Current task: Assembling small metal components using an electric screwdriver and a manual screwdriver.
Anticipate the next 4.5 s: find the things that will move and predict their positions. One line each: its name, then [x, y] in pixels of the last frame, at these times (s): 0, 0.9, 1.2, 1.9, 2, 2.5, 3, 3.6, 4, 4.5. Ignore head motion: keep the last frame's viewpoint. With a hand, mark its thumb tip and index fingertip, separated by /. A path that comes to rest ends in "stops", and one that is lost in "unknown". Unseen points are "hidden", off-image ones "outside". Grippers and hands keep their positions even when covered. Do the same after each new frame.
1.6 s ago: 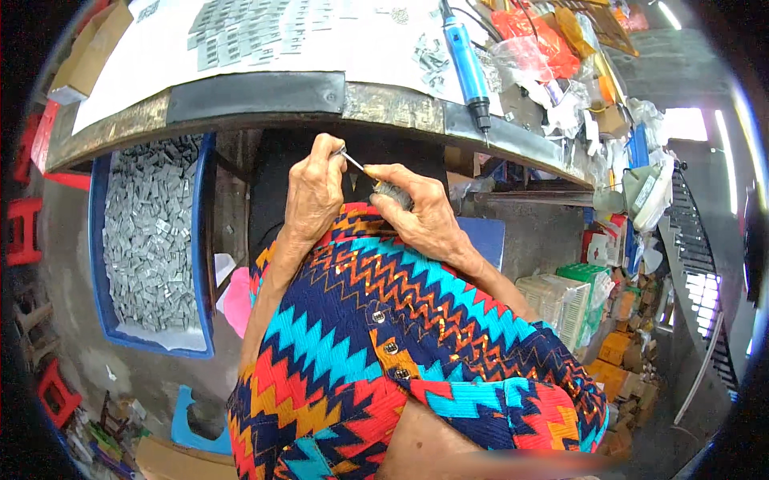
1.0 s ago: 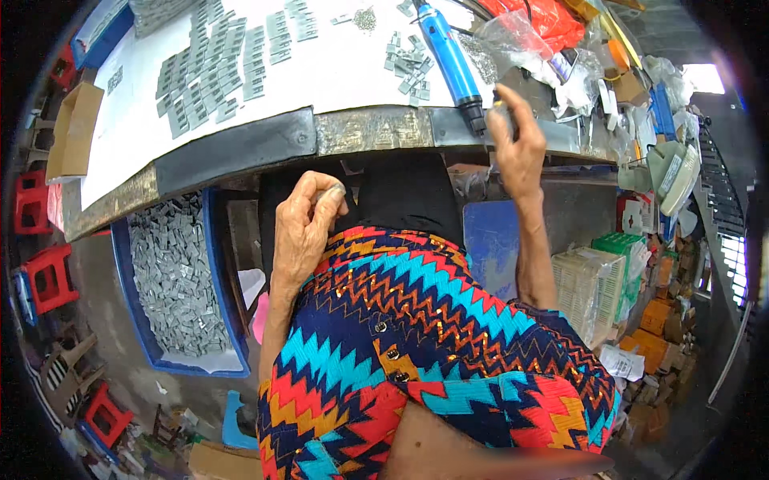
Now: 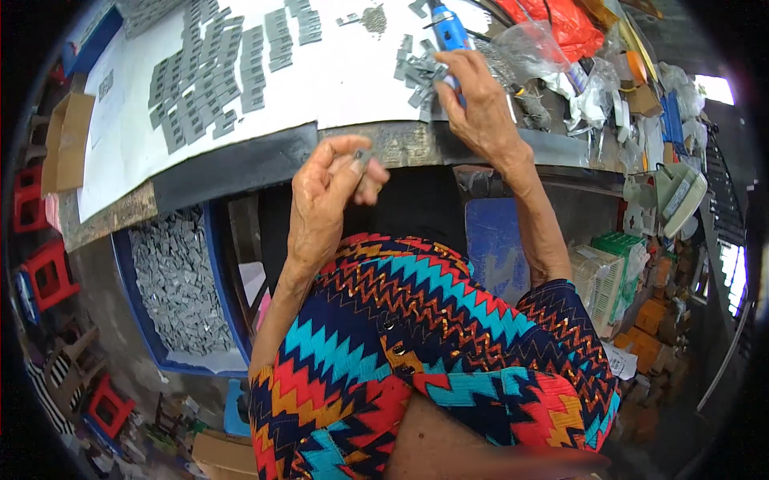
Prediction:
small grey metal component: [363, 157] [341, 126] [366, 149] [380, 159] [382, 160] hidden hidden hidden hidden hidden
handful of grey metal components: [418, 70] [406, 57] [405, 60] hidden hidden hidden [377, 178] [384, 199] [383, 189] [380, 188]
left hand: [356, 159]/[368, 146] [326, 135]/[347, 100] [357, 145]/[382, 126] [376, 153]/[395, 146] [378, 152]/[398, 145] [340, 129]/[378, 121] [362, 141]/[397, 142] [384, 173]/[411, 175] [381, 166]/[402, 164] [375, 160]/[387, 154]
right hand: [444, 87]/[442, 61] [397, 63]/[405, 41] [400, 63]/[408, 52] [384, 57]/[403, 68] [390, 51]/[408, 66] [320, 151]/[350, 153] [398, 78]/[403, 70] [399, 117]/[384, 76] [396, 150]/[381, 123] [391, 185]/[379, 165]

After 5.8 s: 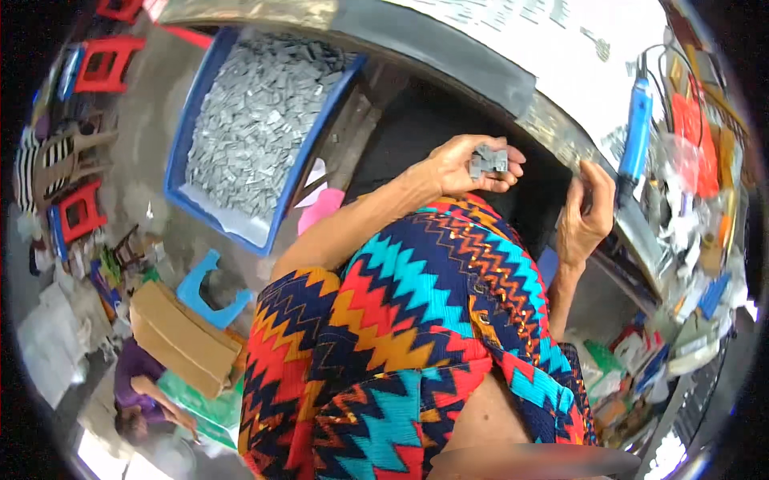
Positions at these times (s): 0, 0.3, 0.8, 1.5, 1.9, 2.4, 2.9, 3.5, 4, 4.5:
handful of grey metal components: [488, 161] [306, 73] hidden hidden hidden hidden hidden hidden hidden hidden
handful of grey metal components: [615, 142] [615, 142] [615, 142] [615, 142] [612, 138] [594, 145] [554, 157] [522, 163] [509, 162] [287, 91]
left hand: [498, 136]/[518, 158] [296, 47]/[324, 31] [279, 58]/[276, 48] [475, 150]/[491, 147] [535, 187]/[544, 191] [539, 145]/[552, 169] [530, 136]/[549, 150] [527, 144]/[544, 151] [514, 139]/[527, 152] [293, 60]/[309, 73]
right hand: [578, 178]/[584, 161] [586, 167]/[593, 148] [622, 169]/[635, 141] [623, 158]/[635, 128] [615, 153]/[618, 123] [596, 159]/[592, 121] [567, 175]/[568, 146] [567, 161]/[573, 128] [556, 181]/[561, 151] [574, 173]/[577, 150]

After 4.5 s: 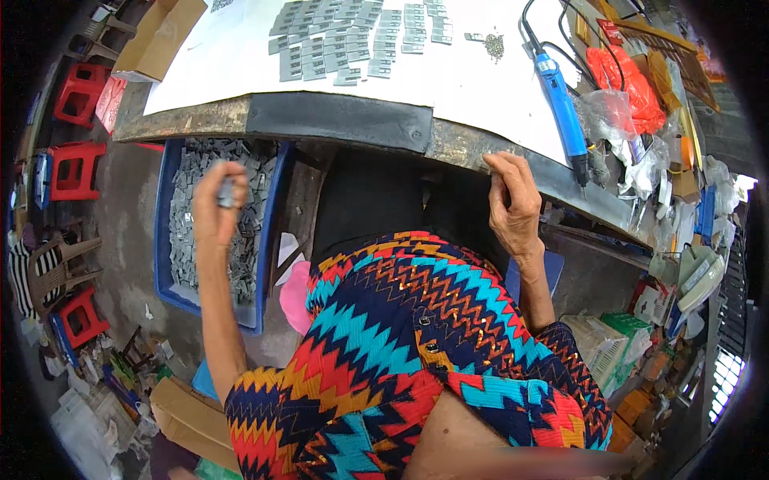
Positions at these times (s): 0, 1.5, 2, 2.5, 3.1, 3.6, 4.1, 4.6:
left hand: [224, 164]/[240, 170] [354, 96]/[376, 75] [404, 93]/[426, 67] [431, 113]/[449, 82] [445, 128]/[461, 93] [440, 128]/[457, 95] [439, 124]/[459, 95] [438, 115]/[463, 88]
right hand: [500, 179]/[492, 158] [539, 155]/[537, 134] [431, 98]/[434, 68] [466, 129]/[469, 98] [484, 131]/[473, 102] [478, 52]/[477, 35] [475, 47]/[474, 41] [473, 44]/[479, 36]

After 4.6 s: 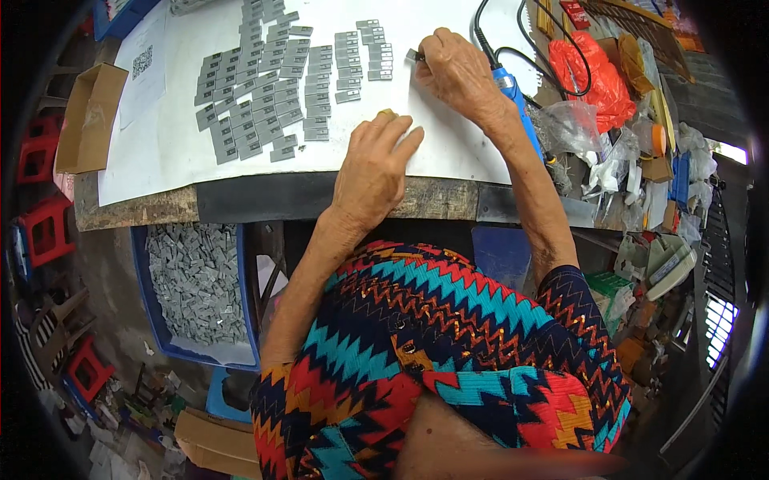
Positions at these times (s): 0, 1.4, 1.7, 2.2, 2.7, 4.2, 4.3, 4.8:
small grey metal component: [415, 56] [427, 130] [436, 141] [434, 143] [436, 144] [432, 142] stops
left hand: [396, 157]/[419, 126] [420, 127]/[433, 139] [424, 130]/[434, 140] [424, 132]/[432, 140] [426, 132]/[431, 136] [426, 133]/[425, 137] [424, 132]/[423, 136] [420, 134]/[417, 134]
right hand: [427, 64]/[433, 56] [437, 131]/[439, 130] [446, 132]/[443, 138] [443, 137]/[442, 140] [458, 136]/[455, 137] [443, 140]/[440, 138] [441, 138]/[439, 136] [445, 135]/[445, 133]

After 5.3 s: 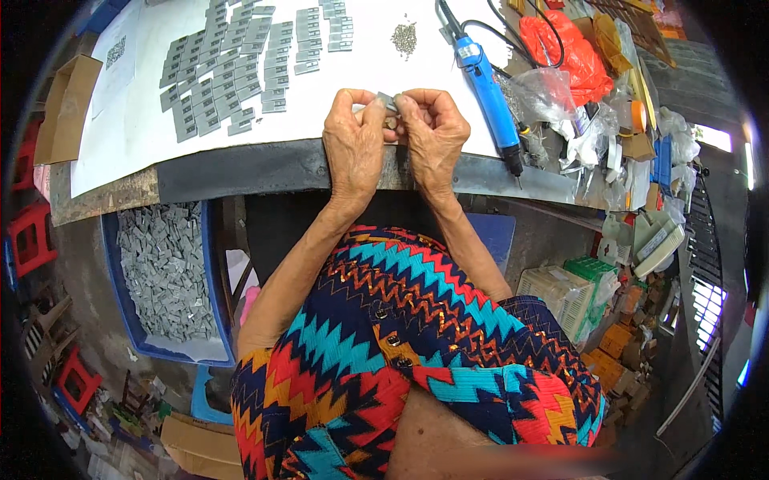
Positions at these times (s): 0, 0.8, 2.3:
right hand: [404, 98]/[407, 99] [398, 101]/[395, 102] [390, 115]/[395, 99]

